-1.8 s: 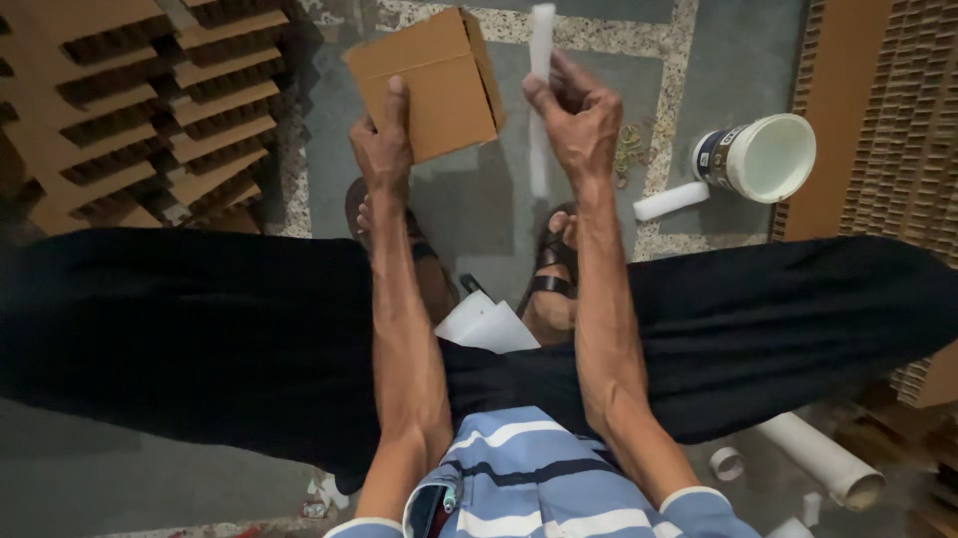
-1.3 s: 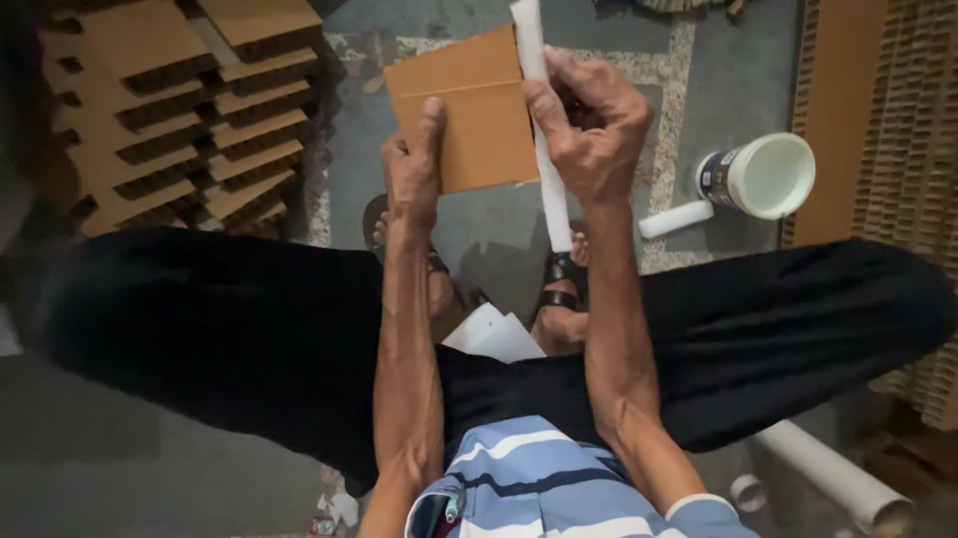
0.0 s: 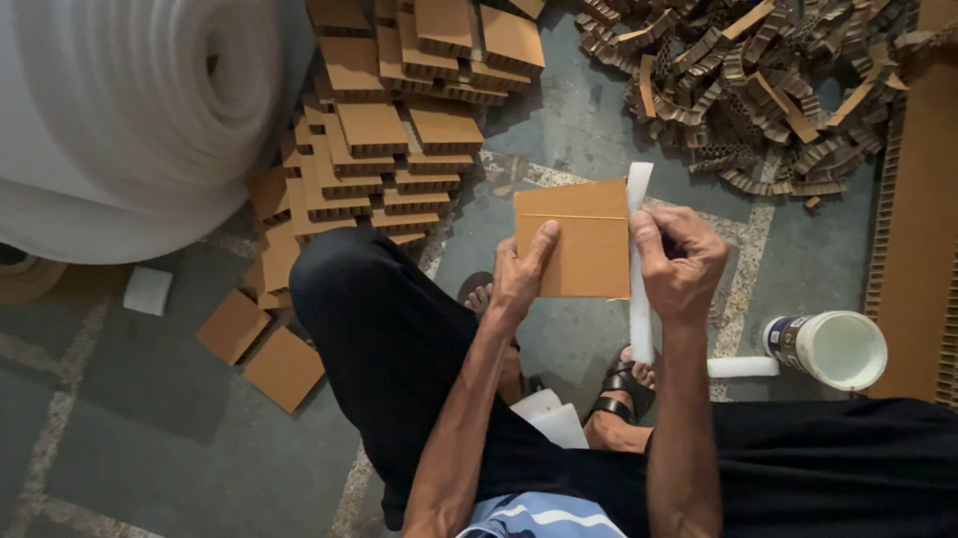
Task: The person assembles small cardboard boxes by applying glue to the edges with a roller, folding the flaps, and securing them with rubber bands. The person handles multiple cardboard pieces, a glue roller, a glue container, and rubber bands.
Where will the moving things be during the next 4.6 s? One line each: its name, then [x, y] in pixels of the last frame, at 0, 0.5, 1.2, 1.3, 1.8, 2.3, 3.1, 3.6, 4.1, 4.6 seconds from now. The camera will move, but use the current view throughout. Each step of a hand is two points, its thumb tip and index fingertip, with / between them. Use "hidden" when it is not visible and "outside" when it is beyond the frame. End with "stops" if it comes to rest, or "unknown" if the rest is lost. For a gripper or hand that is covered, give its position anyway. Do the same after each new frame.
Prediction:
folded cardboard corner box with rubber band: [573, 239] [566, 239] [570, 235] [572, 235] [573, 234] [582, 235] [604, 242] [599, 252] [589, 269] [600, 274]
thin white foam strip: [639, 263] [640, 285] [649, 285] [646, 273] [636, 255] [665, 322] [654, 374] hidden hidden hidden
left hand: [551, 226]/[562, 235] [538, 223]/[552, 230] [540, 224]/[553, 237] [545, 225]/[557, 242] [542, 228]/[558, 241] [542, 226]/[562, 236] [554, 231]/[577, 236] [551, 232]/[549, 266] [550, 249]/[568, 263] [563, 252]/[579, 267]
right hand: [640, 215]/[642, 206] [633, 236]/[636, 226] [640, 235]/[642, 223] [645, 221]/[646, 208] [640, 207]/[638, 193] [668, 270]/[666, 256] [661, 319]/[658, 317] [661, 319]/[682, 257] [644, 310]/[633, 228] [640, 327]/[640, 233]

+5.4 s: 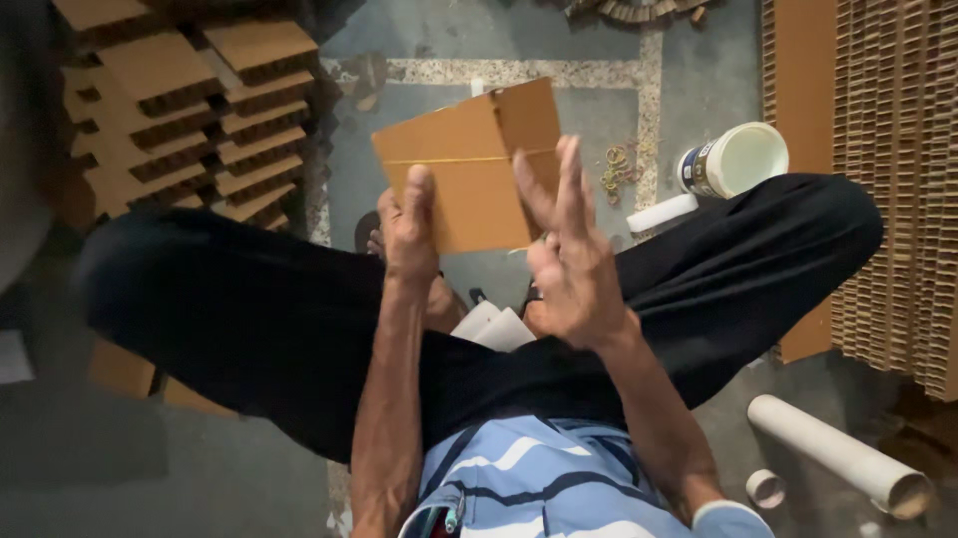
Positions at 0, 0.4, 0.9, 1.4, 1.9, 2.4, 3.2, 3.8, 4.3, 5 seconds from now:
folded cardboard corner box with rubber band: [469, 169] [468, 169] [480, 173] [501, 184] [501, 189] [492, 185] [493, 188] [501, 177] [507, 178] [505, 186]
left hand: [415, 174]/[445, 177] [417, 177]/[448, 182] [424, 183]/[451, 197] [456, 190]/[479, 197] [464, 192]/[479, 196] [457, 188]/[476, 199] [455, 188]/[475, 194] [426, 184]/[465, 174] [434, 189]/[468, 176] [435, 186]/[469, 186]
right hand: [543, 254]/[581, 152] [548, 260]/[582, 154] [612, 269]/[628, 174] [580, 209]/[617, 104] [574, 188]/[623, 87] [578, 202]/[595, 110] [578, 215]/[604, 114] [653, 272]/[687, 191] [542, 292]/[572, 190] [583, 305]/[565, 244]

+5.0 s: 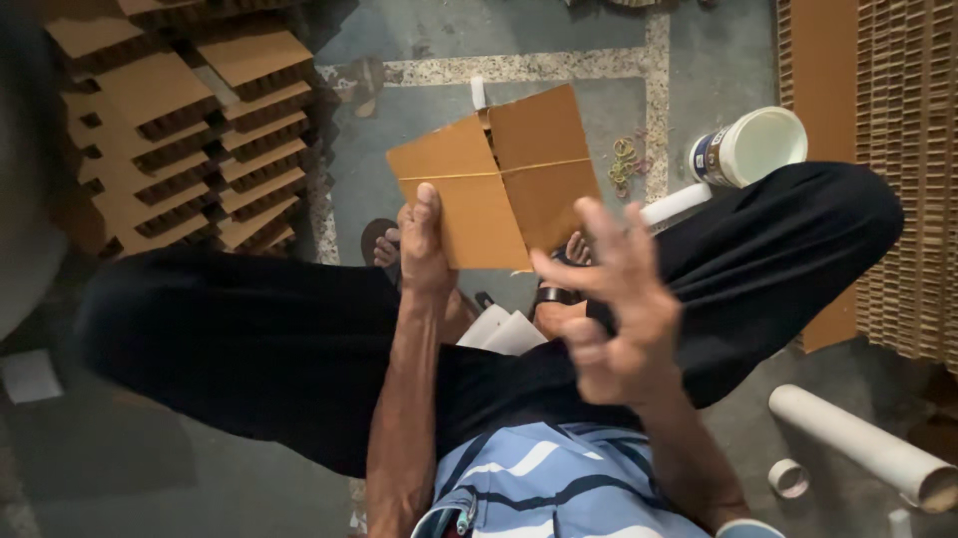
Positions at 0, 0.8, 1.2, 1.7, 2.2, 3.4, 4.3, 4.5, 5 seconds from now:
folded cardboard corner box with rubber band: [494, 179] [499, 205] [499, 205] [493, 204] [498, 210] [499, 190] [488, 165] [481, 155] [450, 154]
left hand: [422, 187]/[458, 182] [452, 200]/[481, 199] [451, 200]/[482, 197] [446, 199]/[478, 196] [452, 203]/[483, 202] [439, 191]/[467, 207] [501, 211]/[485, 186] [515, 214]/[484, 185] [505, 212]/[485, 198]
right hand: [573, 309]/[549, 248] [568, 255]/[534, 130] [561, 254]/[536, 117] [558, 249]/[556, 131] [564, 256]/[539, 124] [557, 236]/[574, 160] [507, 191]/[508, 172] [500, 223]/[495, 210] [507, 215]/[497, 179]

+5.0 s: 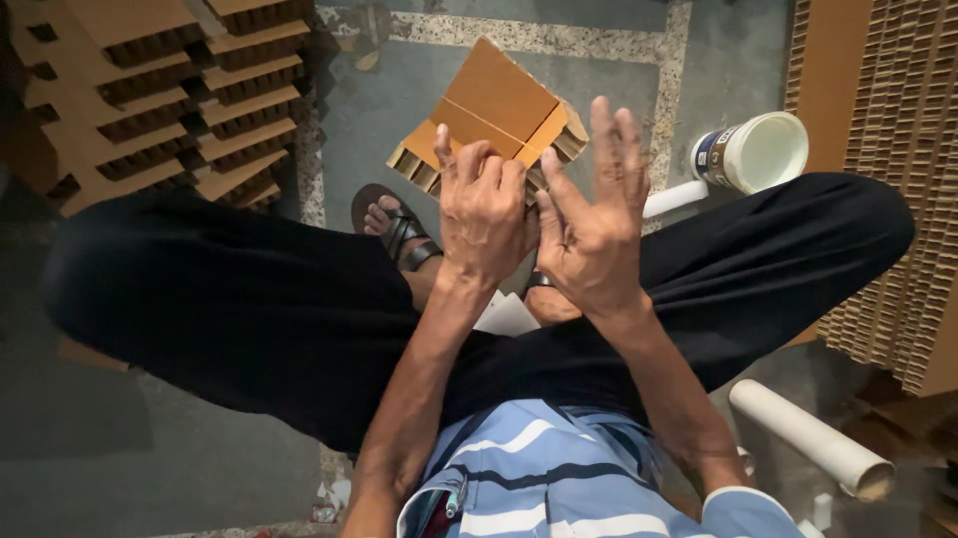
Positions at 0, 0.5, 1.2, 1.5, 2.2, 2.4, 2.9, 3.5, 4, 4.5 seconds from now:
folded cardboard corner box with rubber band: [488, 123] [489, 117] [490, 120] [541, 132] [585, 101] [766, 81] hidden hidden hidden hidden
unfolded notched honeycomb cardboard piece: outside outside outside outside outside outside outside outside [301, 29] [504, 130]
left hand: [535, 194]/[517, 176] [532, 184]/[523, 168] [535, 182]/[512, 164] [534, 196]/[524, 153] [500, 163]/[466, 126] [508, 168]/[486, 130] [480, 162]/[449, 126] [161, 11]/outside [327, 67]/[194, 12] [398, 100]/[371, 114]
right hand: [540, 197]/[537, 158] [544, 168]/[540, 153] [585, 213]/[584, 194] [608, 183]/[608, 108] [622, 156]/[645, 128] [756, 104]/[772, 100] [895, 160]/[901, 158] [488, 192]/[493, 186] [511, 159]/[494, 146] [584, 168]/[558, 156]

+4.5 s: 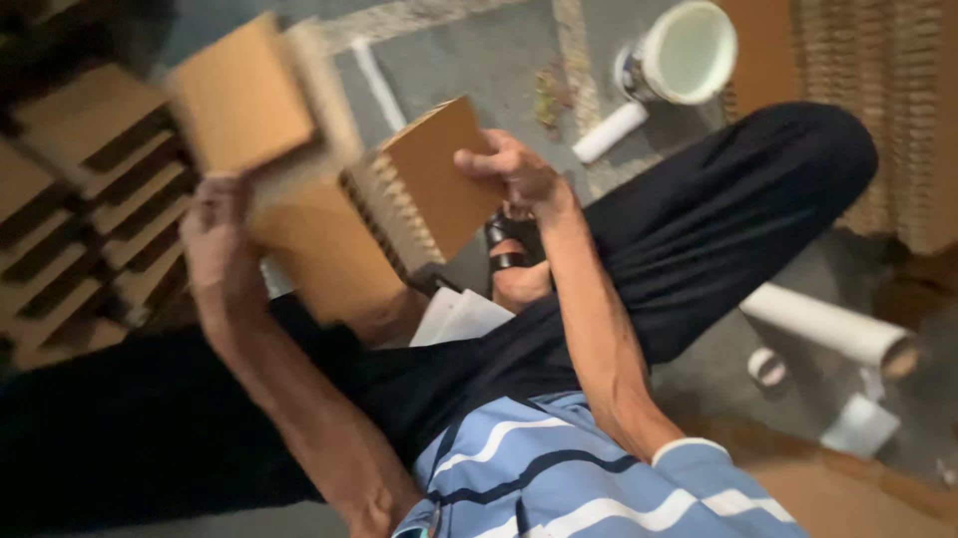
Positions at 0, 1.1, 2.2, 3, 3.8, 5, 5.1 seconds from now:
white foam glue roller: [611, 131] [698, 68] [698, 80] [473, 221] [418, 73] [512, 189] [628, 87]
unfolded notched honeycomb cardboard piece: [337, 172] [362, 147] [325, 139] [266, 182] [320, 210] [343, 191] [351, 170]
left hand: [229, 171]/[228, 182] [266, 155]/[286, 136] [264, 152]/[278, 140] [243, 176]/[217, 143] [317, 190]/[280, 139] [327, 179]/[305, 139] [320, 166]/[318, 150]
right hand: [465, 158]/[441, 148] [680, 54]/[701, 60] [721, 59]/[703, 76] [472, 227]/[475, 199] [420, 87]/[443, 66] [517, 185]/[527, 158] [626, 100]/[668, 103]

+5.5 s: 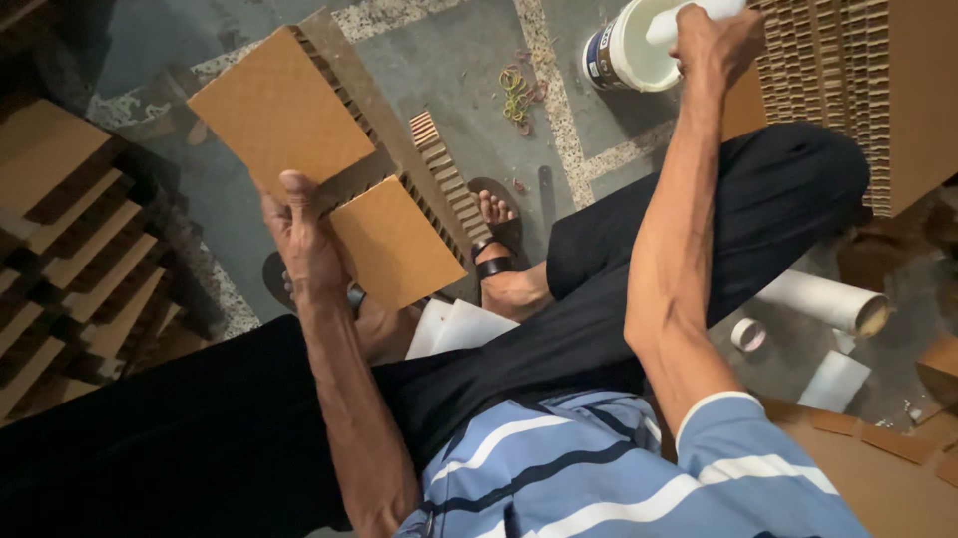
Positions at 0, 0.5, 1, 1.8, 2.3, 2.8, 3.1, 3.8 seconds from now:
white foam glue roller: [695, 15] [694, 14] [540, 102] [456, 150] [435, 58] outside [478, 171] [503, 224]
unfolded notched honeycomb cardboard piece: [352, 164] [359, 169] [357, 172] [348, 177] [361, 181] [358, 186] [347, 187] [325, 176]
left hand: [290, 176]/[280, 134] [301, 171]/[284, 136] [306, 167]/[272, 131] [303, 169]/[261, 127] [315, 174]/[265, 125] [311, 175]/[265, 123] [303, 175]/[259, 122] [260, 179]/[242, 138]
right hand: [695, 16]/[692, 28] outside/[700, 20] [548, 106]/[551, 75] [447, 165]/[450, 141] [424, 83]/[427, 57] [423, 17]/[423, 4] [465, 180]/[464, 150] [498, 237]/[493, 207]

